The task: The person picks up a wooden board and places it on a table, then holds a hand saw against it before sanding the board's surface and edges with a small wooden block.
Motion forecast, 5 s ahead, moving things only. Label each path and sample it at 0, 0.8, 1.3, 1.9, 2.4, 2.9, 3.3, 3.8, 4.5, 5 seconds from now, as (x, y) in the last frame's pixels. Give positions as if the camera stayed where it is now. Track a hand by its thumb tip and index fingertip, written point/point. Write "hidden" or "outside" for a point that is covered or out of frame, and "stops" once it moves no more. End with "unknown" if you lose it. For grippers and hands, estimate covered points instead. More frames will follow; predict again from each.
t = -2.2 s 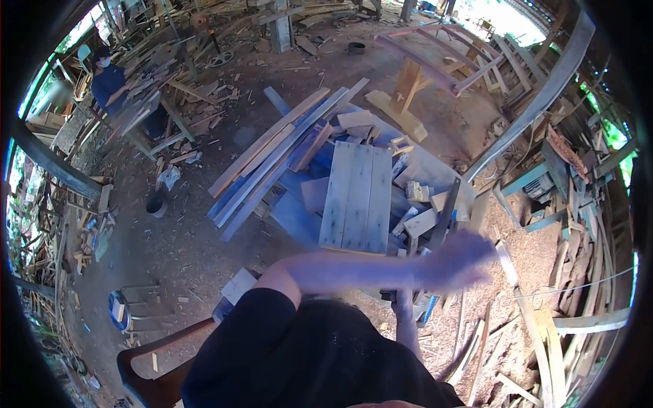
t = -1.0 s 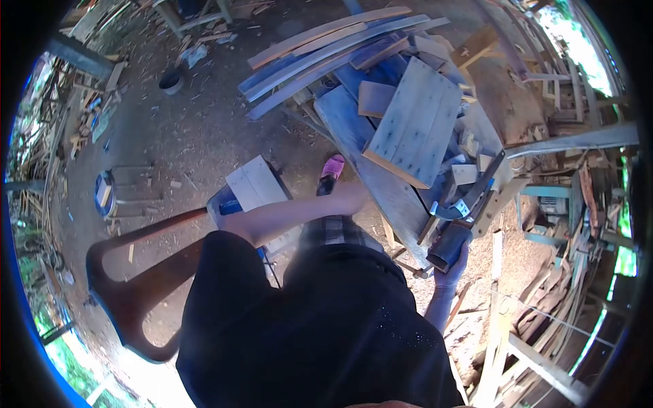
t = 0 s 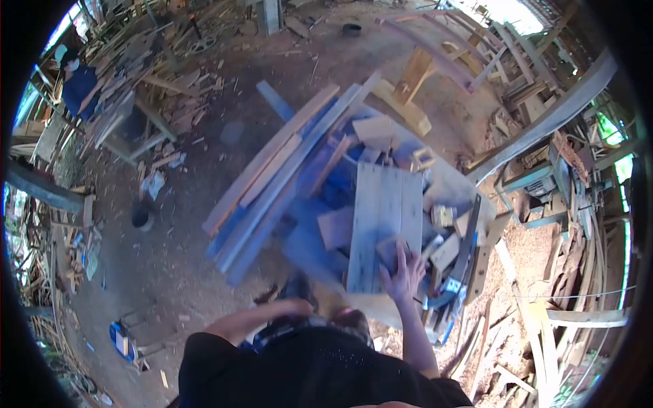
small wooden sanding block: (393, 253) (393, 253) (392, 256) (390, 256) (390, 256) (391, 257) (394, 258) (395, 257) (401, 251) (390, 267)
left hand: (315, 319)/(307, 317) (338, 331)/(339, 331) (333, 332)/(334, 332) (121, 253)/(115, 226) (130, 255)/(123, 229) (241, 232)/(235, 203) (366, 228)/(346, 206) (369, 237)/(358, 216) (368, 284)/(355, 256) (353, 282)/(344, 249)
right hand: (382, 268)/(400, 243) (380, 269)/(399, 245) (382, 270)/(400, 249) (382, 269)/(400, 248) (381, 269)/(400, 247) (381, 270)/(400, 251) (382, 269)/(401, 253) (383, 268)/(402, 252) (386, 258)/(411, 244) (376, 276)/(402, 262)

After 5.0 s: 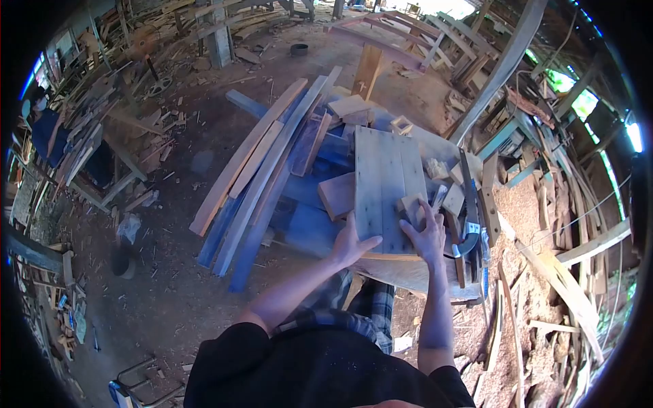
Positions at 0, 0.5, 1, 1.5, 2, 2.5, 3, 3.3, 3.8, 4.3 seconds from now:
grey three-plank wooden board: (390, 188) (389, 194) (388, 197) (386, 198) (388, 193) (387, 198) (387, 195) (388, 201) (385, 198) (383, 200)
small wooden sanding block: (412, 210) (406, 225) (379, 167) (382, 146) (375, 203) (362, 119) (371, 213) (360, 156) (373, 207) (373, 117)
left hand: (379, 240)/(357, 210) (368, 236)/(353, 217) (369, 257)/(353, 223) (369, 257)/(351, 222) (369, 259)/(353, 221) (370, 261)/(353, 223) (370, 267)/(354, 223) (368, 271)/(363, 235) stops
right hand: (402, 225)/(422, 202) (393, 242)/(408, 217) (369, 170)/(376, 149) (370, 155)/(377, 137) (367, 223)/(371, 195) (356, 129)/(362, 113) (365, 235)/(367, 208) (357, 169)/(360, 148) (366, 227)/(371, 201) (366, 131)/(372, 116)

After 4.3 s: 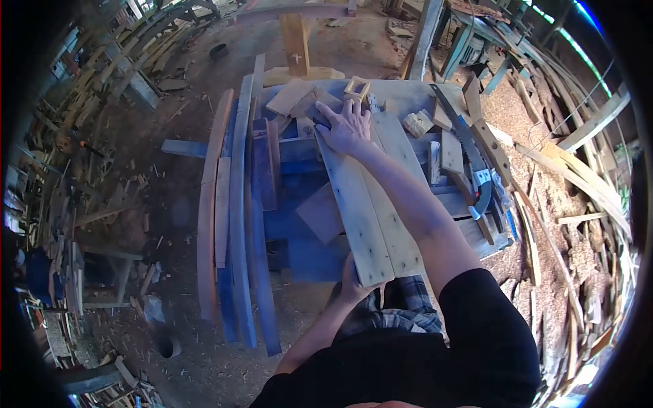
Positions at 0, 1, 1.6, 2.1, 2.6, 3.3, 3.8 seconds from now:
small wooden sanding block: (322, 106) (351, 198) (334, 118) (373, 148) (410, 223) (417, 226) (384, 149)
right hand: (321, 127)/(320, 105) (354, 222)/(346, 191) (327, 136)/(326, 112) (371, 168)/(369, 140) (403, 242)/(405, 211) (406, 248)/(412, 215) (377, 165)/(381, 138)

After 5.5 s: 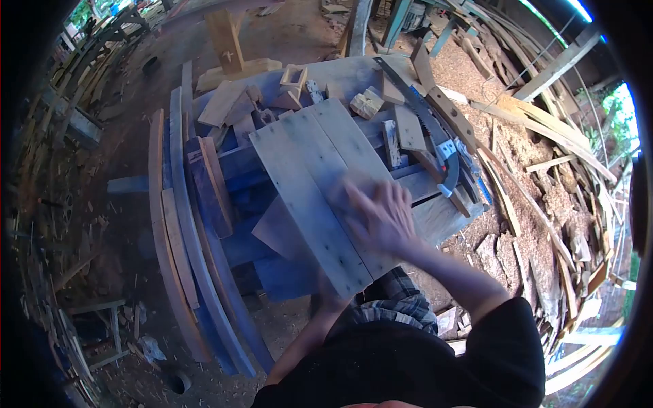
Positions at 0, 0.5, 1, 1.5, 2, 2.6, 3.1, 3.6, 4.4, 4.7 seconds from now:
small wooden sanding block: (349, 191) (363, 199) (313, 114) (351, 180) (373, 204) (374, 206) (371, 206) (373, 206) (374, 207) (376, 210)
left hand: (370, 285)/(333, 257) (369, 288)/(335, 258) (371, 283)/(335, 259) (344, 302)/(315, 274) (195, 319)/(181, 307) unknown
right hand: (353, 221)/(350, 185) (362, 224)/(364, 187) (307, 134)/(312, 107) (348, 200)/(350, 166) (368, 227)/(374, 193) stops

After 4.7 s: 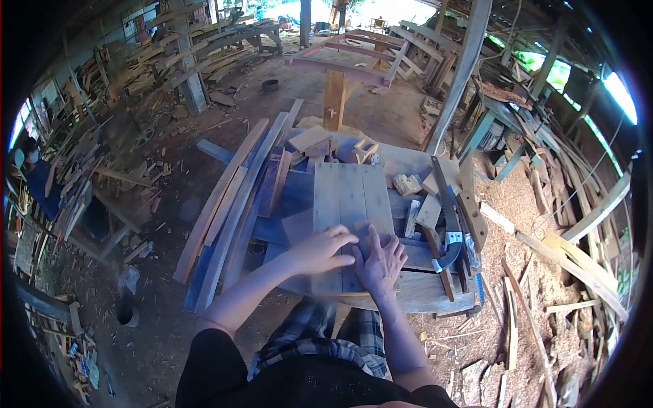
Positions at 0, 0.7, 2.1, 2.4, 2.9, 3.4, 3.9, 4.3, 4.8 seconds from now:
thick reddish wooden block: (298, 225) (298, 225) hidden (301, 229) (305, 232) (396, 211) stops
left hand: (351, 262)/(355, 241) (358, 200)/(357, 184) (322, 233)/(315, 207) (309, 236)/(293, 209) (314, 252)/(306, 213) (323, 229)/(321, 217) (327, 232)/(330, 229) (323, 229)/(329, 227) (324, 237)/(322, 223)

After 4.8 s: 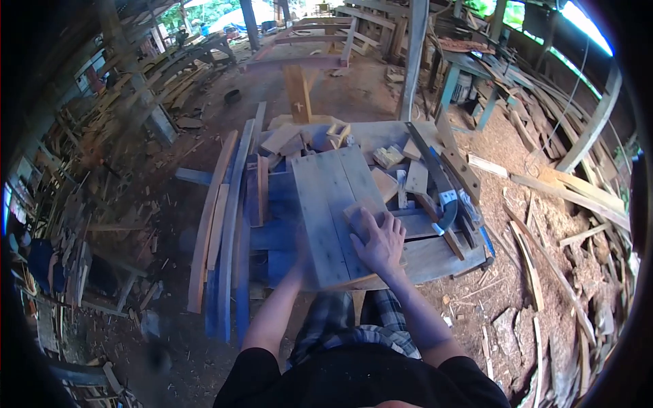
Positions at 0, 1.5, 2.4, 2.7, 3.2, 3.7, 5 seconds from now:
left hand: (319, 230)/(313, 217) (312, 226)/(322, 225) (318, 232)/(311, 213) (318, 245)/(307, 222) (301, 271)/(295, 250) (109, 251)/(84, 237) (216, 111)/(191, 81)

